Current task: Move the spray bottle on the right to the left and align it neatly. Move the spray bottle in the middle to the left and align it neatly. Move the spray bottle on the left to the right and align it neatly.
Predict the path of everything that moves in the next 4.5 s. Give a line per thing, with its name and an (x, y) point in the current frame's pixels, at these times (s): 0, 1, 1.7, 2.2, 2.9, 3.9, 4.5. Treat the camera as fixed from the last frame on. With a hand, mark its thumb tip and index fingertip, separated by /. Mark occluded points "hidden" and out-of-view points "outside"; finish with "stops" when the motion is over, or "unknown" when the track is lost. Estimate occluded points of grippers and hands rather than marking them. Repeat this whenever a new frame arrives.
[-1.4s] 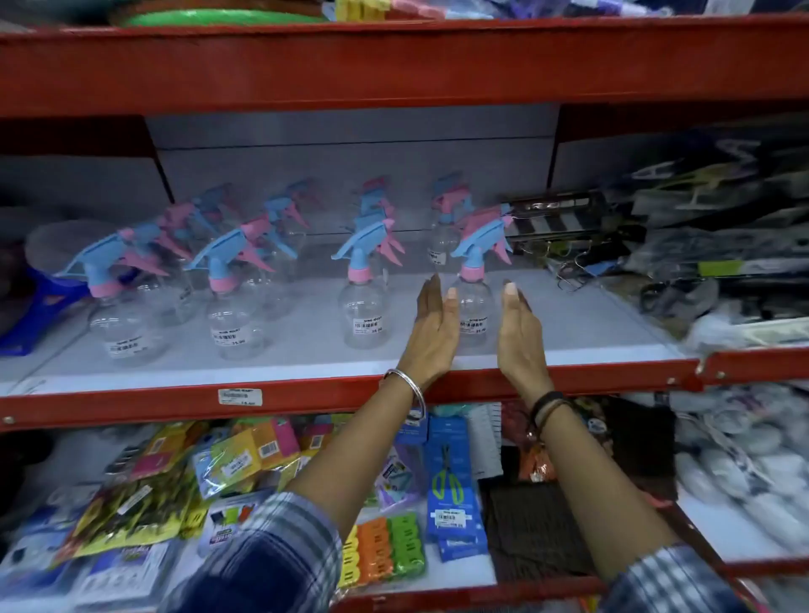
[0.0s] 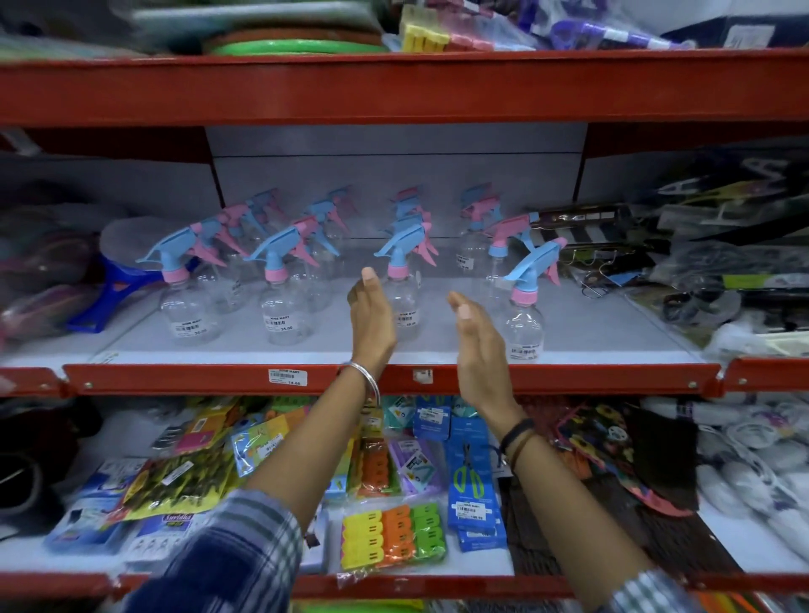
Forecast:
clear spray bottle with blue and pink trigger: (401, 293) (399, 319) stops
clear spray bottle with blue and pink trigger: (282, 298) (282, 298) (282, 298) (275, 311) (265, 317) stops
clear spray bottle with blue and pink trigger: (183, 298) (183, 298) (183, 298) (183, 298) (183, 298) (149, 320) (149, 317)
left hand: (368, 271)/(376, 271) (353, 294)/(382, 327) (227, 274)/(252, 280) (207, 281)/(269, 301) (104, 286)/(133, 286) (22, 284)/(136, 310) (30, 302)/(121, 311)
right hand: (461, 307)/(447, 290) (432, 292)/(426, 330) (275, 285)/(291, 281) (279, 282)/(292, 296) (178, 313)/(201, 298) (131, 294)/(150, 342) (125, 291)/(167, 328)

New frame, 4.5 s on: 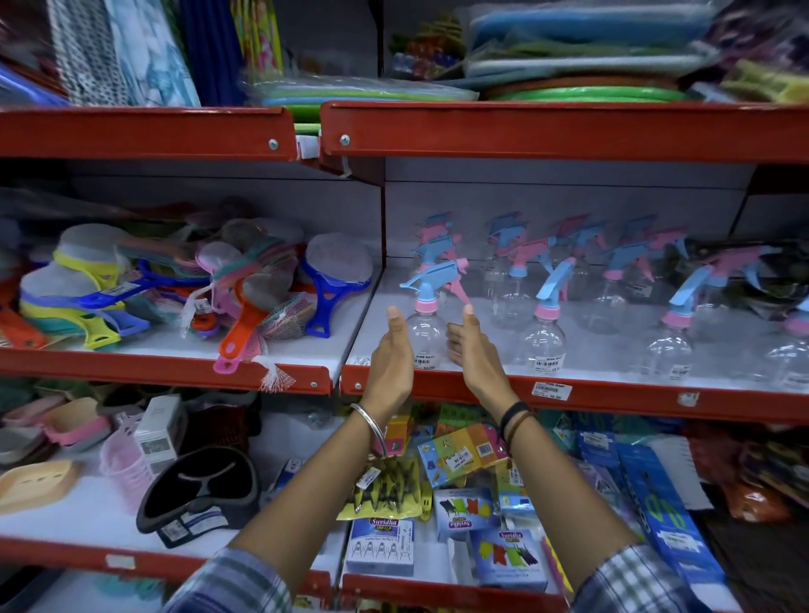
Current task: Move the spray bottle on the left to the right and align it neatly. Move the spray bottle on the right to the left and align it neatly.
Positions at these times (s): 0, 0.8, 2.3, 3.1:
left hand: (396, 307)/(415, 319) (507, 336)/(506, 328) (663, 344)/(651, 334) (680, 327)/(664, 331)
right hand: (465, 301)/(448, 337) (615, 324)/(587, 307) (767, 338)/(720, 323) (785, 336)/(707, 333)

